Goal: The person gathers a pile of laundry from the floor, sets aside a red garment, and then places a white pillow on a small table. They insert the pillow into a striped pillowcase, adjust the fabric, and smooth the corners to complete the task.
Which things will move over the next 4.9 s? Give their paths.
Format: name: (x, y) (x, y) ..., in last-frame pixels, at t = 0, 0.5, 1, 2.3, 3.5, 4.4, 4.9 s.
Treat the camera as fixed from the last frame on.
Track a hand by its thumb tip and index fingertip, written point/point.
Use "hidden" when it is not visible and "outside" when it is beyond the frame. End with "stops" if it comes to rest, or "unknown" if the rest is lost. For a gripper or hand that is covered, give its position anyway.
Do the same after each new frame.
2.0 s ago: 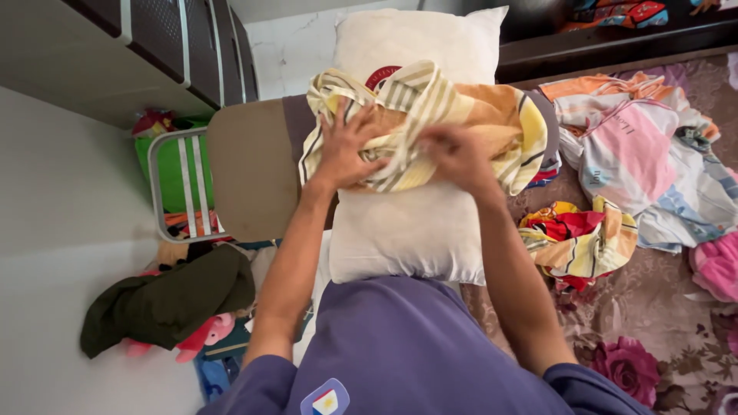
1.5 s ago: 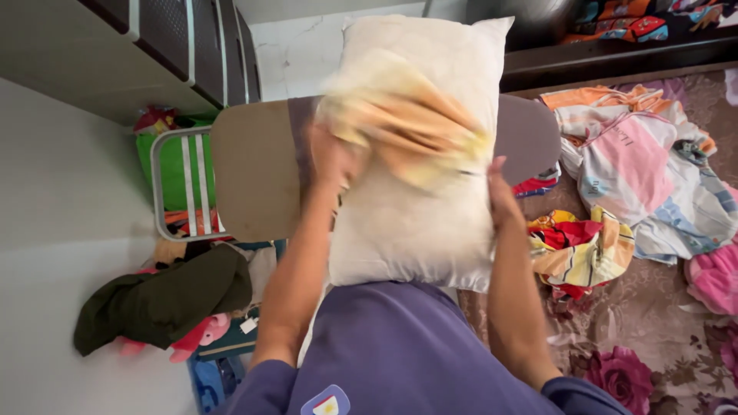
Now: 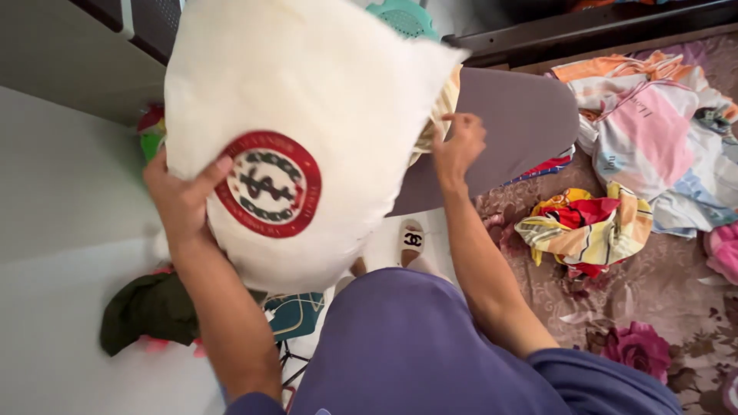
white pillow with red logo: (300, 133) (330, 158) (352, 189) (360, 182) (360, 182) (369, 190) (374, 185)
yellow and orange striped pillowcase: (441, 110) (485, 88) (482, 68) (672, 19) (670, 97) (549, 113) (554, 119)
left hand: (224, 159)/(206, 134) (252, 197)/(229, 153) (384, 148)/(363, 100) outside (515, 20)/outside (484, 72)/(497, 58) (467, 108)/(479, 95)
right hand: (424, 141)/(431, 134) (503, 48)/(507, 45) (473, 86)/(469, 70) (681, 100)/(718, 70) (648, 172)/(695, 158) (473, 160)/(470, 147) (493, 118)/(507, 110)

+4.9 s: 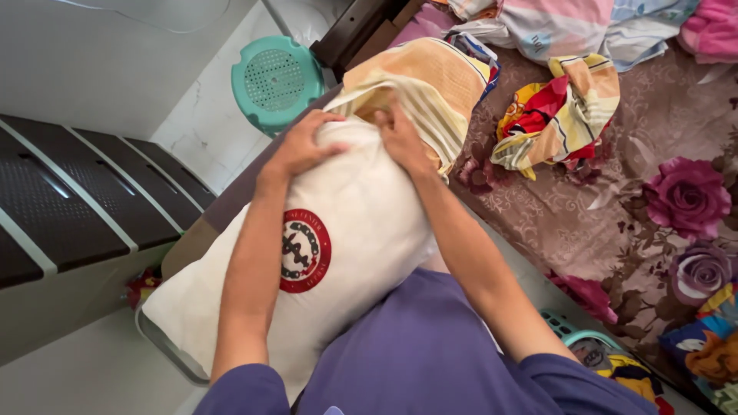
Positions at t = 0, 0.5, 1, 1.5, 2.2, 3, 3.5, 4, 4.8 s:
white pillow with red logo: (323, 248) (314, 238) (307, 249) (301, 253) (278, 233) (271, 222) (296, 220) (270, 251) (282, 206)
yellow and orange striped pillowcase: (421, 98) (394, 96) (388, 117) (376, 119) (382, 89) (372, 119) (375, 107) (328, 111) (354, 57)
left hand: (341, 143)/(343, 122) (321, 105)/(307, 92) (285, 117)/(280, 119) (284, 123)/(280, 120) (395, 198)/(394, 155) (384, 158)/(384, 141) (270, 147)/(266, 141) (242, 177)/(220, 142) (403, 171)/(400, 125)
right hand: (380, 118)/(389, 98) (440, 169)/(439, 148) (412, 230)/(430, 201) (432, 186)/(432, 190) (419, 145)/(425, 152) (360, 189)/(371, 186) (331, 120)/(335, 104) (253, 169)/(249, 158) (432, 117)/(437, 110)

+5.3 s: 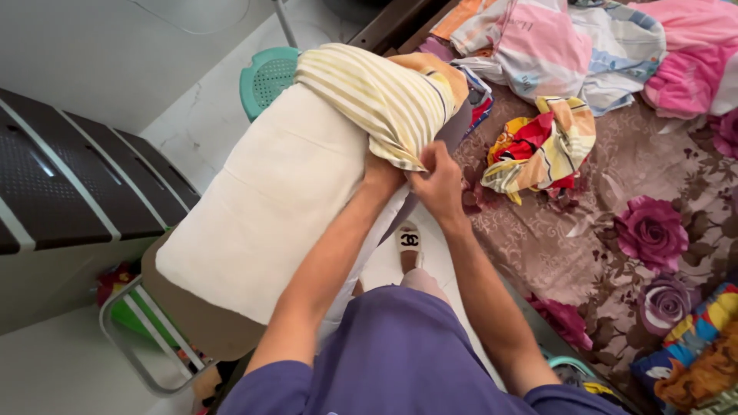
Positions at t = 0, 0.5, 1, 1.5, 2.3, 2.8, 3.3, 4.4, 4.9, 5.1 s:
white pillow with red logo: (283, 202) (278, 200) (282, 204) (308, 217) (284, 195) (287, 207) (331, 216) stops
yellow and orange striped pillowcase: (386, 98) (372, 73) (376, 94) (372, 94) (380, 76) (368, 95) (377, 80) (360, 84) (389, 105) (399, 124)
brown ironing board: (208, 311) (208, 311) (208, 311) (208, 311) (208, 311) (208, 311) (200, 294) (274, 319) (299, 335) (280, 334)
left hand: (414, 152)/(407, 128) (405, 138)/(399, 117) (390, 168)/(387, 161) (287, 143)/(269, 139) (391, 184)/(386, 142) (391, 152)/(390, 139) (217, 286)/(187, 318) (301, 351)/(276, 377) (329, 373)/(305, 399) (339, 348)/(315, 366)
right hand: (408, 167)/(417, 161) (428, 162)/(428, 152) (425, 194)/(416, 176) (280, 139)/(287, 94) (424, 128)/(448, 113) (403, 201)/(401, 193) (416, 162)/(415, 139) (422, 162)/(407, 148) (449, 171)/(442, 159) (446, 184)/(446, 171)

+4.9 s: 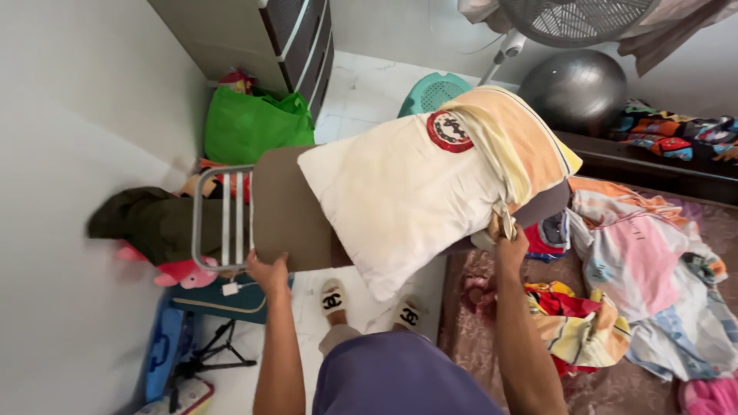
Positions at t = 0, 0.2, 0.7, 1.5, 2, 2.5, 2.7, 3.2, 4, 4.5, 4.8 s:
white pillow with red logo: (404, 190) (404, 190) (376, 181) (388, 212) (397, 231) (388, 252) (381, 232) (377, 216) (389, 228) (400, 198) (407, 161)
yellow and orange striped pillowcase: (517, 144) (520, 142) (518, 148) (502, 146) (512, 138) (474, 124) (469, 118) (463, 127) (461, 130) (470, 104) (525, 133)
brown ironing board: (294, 213) (292, 193) stops
left hand: (285, 249)/(254, 243) (329, 219)/(309, 204) (471, 217)/(478, 173) (501, 196)/(502, 165) (405, 169)/(391, 159) (403, 180)/(403, 164) (396, 155)/(386, 139) (469, 212)/(473, 180) (416, 184)/(416, 170) (433, 153)/(433, 142) (481, 212)/(492, 195)
right hand: (504, 226)/(508, 214) (501, 213)/(512, 202) (492, 186)/(491, 185) (489, 234)/(486, 235) (457, 162)/(462, 144) (395, 165)/(397, 162) (434, 174)/(442, 161) (484, 198)/(480, 193) (489, 209)/(488, 217) (462, 186)/(473, 176) (484, 198)/(493, 190)

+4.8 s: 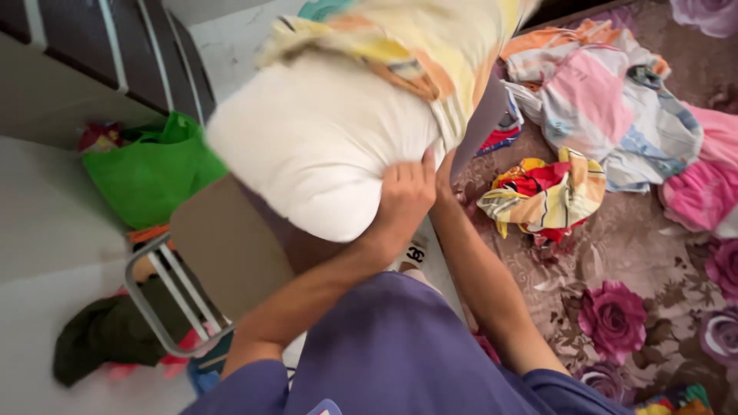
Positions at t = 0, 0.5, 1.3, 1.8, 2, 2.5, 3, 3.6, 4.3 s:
white pillow with red logo: (323, 144) (327, 164) (330, 183) (338, 190) (325, 201) (358, 252) (358, 259) (302, 236) (282, 245)
yellow and orange striped pillowcase: (427, 52) (425, 70) (428, 92) (435, 86) (424, 102) (419, 124) (415, 131) (402, 126) (379, 146)
left hand: (420, 183)/(422, 159) (411, 195)/(410, 135) (413, 119)/(413, 111) (444, 150)/(447, 138) (447, 157)/(451, 144) (429, 167)/(435, 151) (388, 194)/(396, 177) (489, 127)/(481, 108) (439, 134)/(438, 96)
right hand: (420, 145)/(424, 130) (427, 137)/(433, 127) (426, 186)/(421, 178) (406, 194)/(404, 158) (414, 233)/(406, 210) (550, 124)/(530, 107) (517, 84)/(513, 93) (486, 100)/(482, 98) (444, 155)/(453, 139)

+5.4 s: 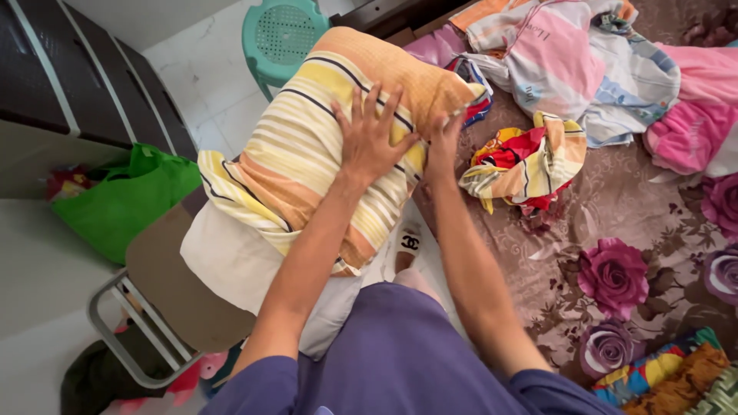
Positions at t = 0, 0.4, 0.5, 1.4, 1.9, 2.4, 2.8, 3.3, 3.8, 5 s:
white pillow with red logo: (242, 271) (243, 262) (243, 258) (236, 257) (239, 257) (233, 258) (233, 254) stops
left hand: (419, 137)/(398, 96) (409, 132)/(400, 130) (402, 137)/(392, 137) (383, 160)/(384, 149) (411, 133)/(396, 124) (394, 134)/(391, 135) (423, 128)/(416, 105) (422, 102)/(414, 103) (433, 104)/(419, 96) (428, 145)/(432, 94)
right hand: (437, 115)/(454, 99) (437, 145)/(444, 151) (431, 153)/(438, 160) (419, 119)/(433, 101) (484, 113)/(472, 100) (432, 107)/(441, 110) (455, 108)/(463, 112) (461, 121)/(456, 121) (456, 127)/(450, 129) (447, 118)/(449, 112)

